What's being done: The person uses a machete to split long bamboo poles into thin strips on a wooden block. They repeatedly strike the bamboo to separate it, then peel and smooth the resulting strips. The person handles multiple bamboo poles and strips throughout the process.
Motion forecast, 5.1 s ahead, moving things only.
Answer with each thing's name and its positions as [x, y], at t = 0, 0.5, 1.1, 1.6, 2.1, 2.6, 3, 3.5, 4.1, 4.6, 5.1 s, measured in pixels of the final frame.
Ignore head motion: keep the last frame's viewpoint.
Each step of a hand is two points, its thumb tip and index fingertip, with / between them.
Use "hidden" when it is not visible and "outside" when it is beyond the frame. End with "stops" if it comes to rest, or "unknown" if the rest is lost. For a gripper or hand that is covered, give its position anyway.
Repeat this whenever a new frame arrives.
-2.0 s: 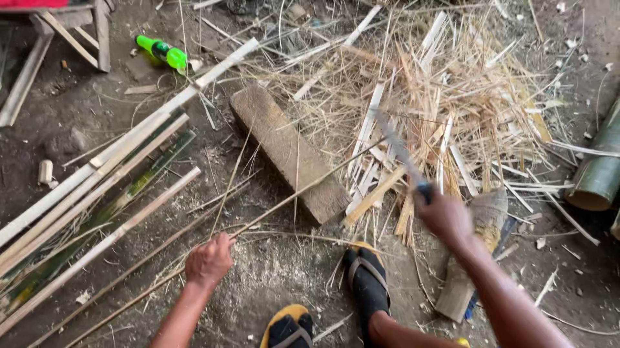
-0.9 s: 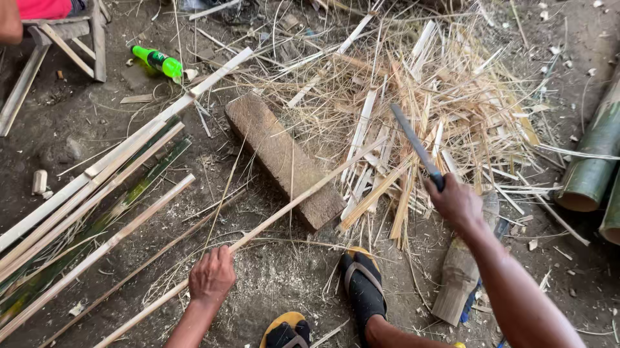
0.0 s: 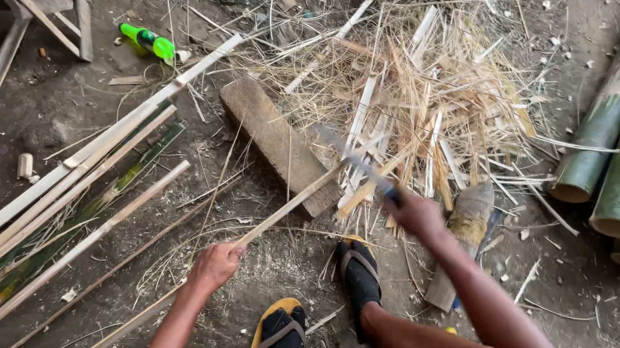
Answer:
machete with dark handle: [364, 168] [318, 207] [366, 166] [397, 199] [378, 178] [378, 178] [378, 178] [378, 178] [378, 178] [378, 178] [383, 185]
shaved bamboo strip with green back: [232, 249] [235, 254] [233, 255] [176, 280] [116, 318] outside outside outside stops
long pale bamboo strip with green back: [107, 135] [107, 135] [107, 135] [107, 135] [107, 135] [107, 135] [107, 135] [107, 135] outside [2, 255] [232, 147]
left hand: [239, 249]/[238, 259] [228, 259]/[230, 261] [233, 252]/[235, 257] [232, 244]/[220, 240] [197, 257]/[192, 261] [124, 274]/[123, 276] [28, 316]/outside [58, 264]/[16, 266] [60, 266]/[28, 268] [56, 268]/[9, 268] [194, 253]/[194, 239]
right hand: [380, 204]/[393, 197] [357, 244]/[368, 228] [384, 205]/[394, 195] [395, 225]/[407, 216] [265, 213]/[279, 195] [233, 178]/[260, 181] [102, 228]/[105, 220] [59, 208]/[55, 199] [7, 175]/[13, 179] [131, 164]/[131, 172] [372, 175]/[376, 170]

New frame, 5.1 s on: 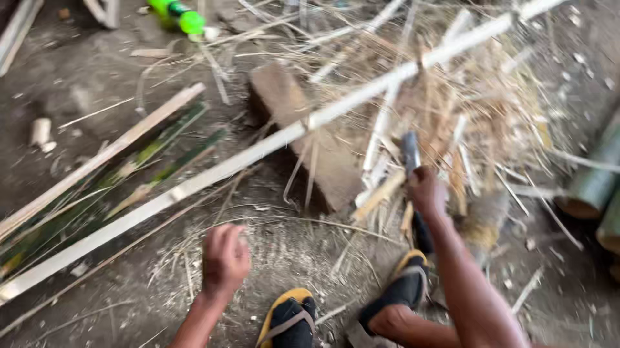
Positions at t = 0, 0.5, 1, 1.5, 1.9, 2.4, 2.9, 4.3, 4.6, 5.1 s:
machete with dark handle: [415, 184] [418, 182] [404, 195] [366, 217] [356, 223] [374, 210] [415, 196] [393, 186] [329, 173] [337, 205]
long pale bamboo strip with green back: [281, 138] [289, 114] [274, 127] [274, 127] [274, 127] [274, 127] [274, 127] [274, 127] [250, 126] [296, 121]
bunch of thin bamboo shavings: hidden hidden [353, 184] [302, 201] [259, 202] [270, 140] [356, 193] hidden hidden hidden
left hand: [240, 241]/[241, 227] [325, 148]/[302, 117] [332, 204]/[331, 206] [289, 215]/[289, 211] [262, 228]/[250, 217] [258, 171]/[260, 181] [344, 200]/[341, 202] [281, 170]/[277, 152] [170, 186]/[150, 150] [275, 131]/[273, 132]
right hand: [409, 174]/[412, 169] [420, 234]/[440, 221] [387, 242]/[399, 237] [366, 265]/[377, 258] [357, 278]/[364, 270] [362, 268]/[372, 266] [388, 263]/[399, 257] [382, 207]/[389, 207] [317, 210]/[327, 207] [318, 238]/[327, 239]

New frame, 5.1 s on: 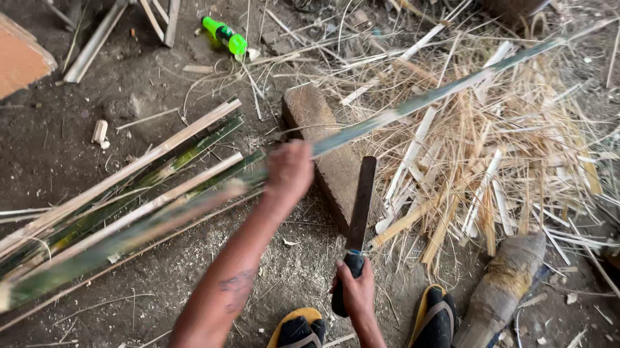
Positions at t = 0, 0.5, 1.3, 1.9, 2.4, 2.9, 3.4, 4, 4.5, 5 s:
machete with dark handle: [357, 230] [378, 241] [397, 249] [344, 226] [312, 252] [331, 257] [309, 238] [297, 221] [262, 242] [282, 234]
long pale bamboo strip with green back: [325, 145] [378, 179] [438, 176] [453, 158] [435, 171] [419, 152] [398, 156] [393, 158] [392, 151] [397, 153]
left hand: [304, 153]/[301, 153] [286, 259]/[269, 249] [284, 254]/[254, 216] [268, 222]/[267, 215] [223, 221]/[211, 212] [241, 246]/[240, 224] [324, 192]/[327, 180] [357, 176]/[351, 161] [363, 173]/[357, 158] [325, 192]/[321, 177]
right hand: [335, 262]/[345, 264] [357, 269]/[366, 267] [370, 273]/[378, 272] [329, 253]/[339, 249] [304, 280]/[310, 277] [333, 281]/[334, 277] [308, 264]/[310, 260] [299, 267]/[302, 257] [287, 273]/[291, 265] [285, 274]/[286, 264]

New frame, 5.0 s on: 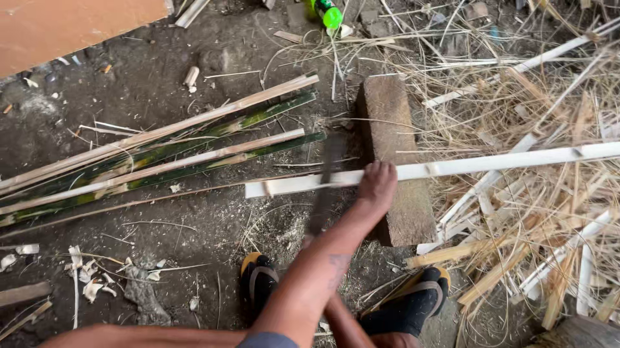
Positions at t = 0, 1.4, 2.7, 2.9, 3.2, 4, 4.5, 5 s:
machete with dark handle: [321, 208] [304, 192] [245, 188] [256, 198] [291, 199] [348, 191] [354, 190] [269, 198]
long pale bamboo strip with green back: [475, 164] [454, 149] [440, 135] [445, 146] [448, 153] [462, 148] [458, 152] [447, 144]
left hand: [380, 183]/[381, 166] [401, 162]/[409, 140] [394, 158]/[408, 145] [399, 160]/[415, 147] [403, 172]/[418, 148] [420, 165]/[419, 151] [414, 168]/[414, 154] [419, 164]/[421, 147]
right hand: [310, 245]/[316, 237] [301, 214]/[306, 213] [246, 218]/[252, 219] [250, 226]/[257, 228] [254, 227]/[259, 227] [330, 228]/[333, 228] [315, 217]/[318, 218] [285, 226]/[289, 223]

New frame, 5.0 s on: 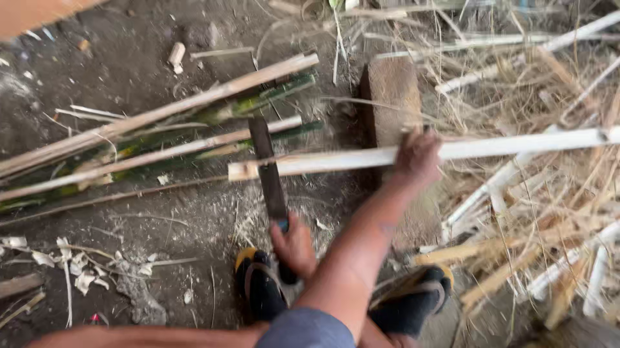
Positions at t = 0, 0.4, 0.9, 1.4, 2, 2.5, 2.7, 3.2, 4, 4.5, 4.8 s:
machete with dark handle: [274, 195] [267, 177] [249, 207] [319, 225] [312, 235] [319, 223] [357, 207] [324, 215] [299, 212] [314, 209] [338, 202]
long pale bamboo strip with green back: [475, 148] [473, 137] [482, 153] [522, 181] [532, 185] [505, 169] [495, 168] [502, 168] [481, 172] [485, 163] [489, 168]
left hand: [440, 166]/[443, 147] [441, 168]/[443, 142] [438, 169]/[441, 150] [428, 193]/[424, 182] [394, 184]/[394, 173] [405, 176]/[402, 173] [402, 180]/[401, 177] [405, 176]/[404, 178] [409, 181]/[406, 176] [400, 176]/[400, 168] [405, 173]/[403, 165]
right hand: [289, 226]/[294, 222] [274, 214]/[283, 208] [249, 246]/[260, 236] [306, 257]/[311, 250] [308, 280]/[312, 272] [325, 257]/[328, 253] [349, 253]/[352, 249] [337, 252]/[341, 248] [283, 241]/[286, 239] [292, 259]/[298, 253] [322, 249]/[325, 247]

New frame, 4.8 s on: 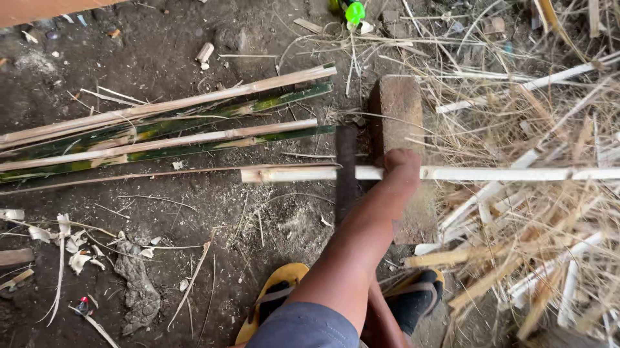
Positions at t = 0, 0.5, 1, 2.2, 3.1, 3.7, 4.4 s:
machete with dark handle: [346, 193] [295, 199] [259, 213] [302, 199] [341, 190] [312, 187] [405, 232]
long pale bamboo strip with green back: [475, 174] [461, 173] [486, 174] [468, 160] [468, 157] [464, 155] [519, 179]
left hand: [401, 176]/[400, 168] [396, 175]/[393, 166] [402, 173]/[400, 159] [418, 174]/[413, 168] [424, 172]/[424, 166] [421, 168]/[422, 168] [380, 120]/[387, 114]
right hand: [329, 236]/[330, 235] [286, 226]/[289, 227] [267, 246]/[273, 244] [304, 229]/[308, 229] [313, 224]/[319, 234] [286, 210]/[288, 211] [384, 260]/[398, 261]

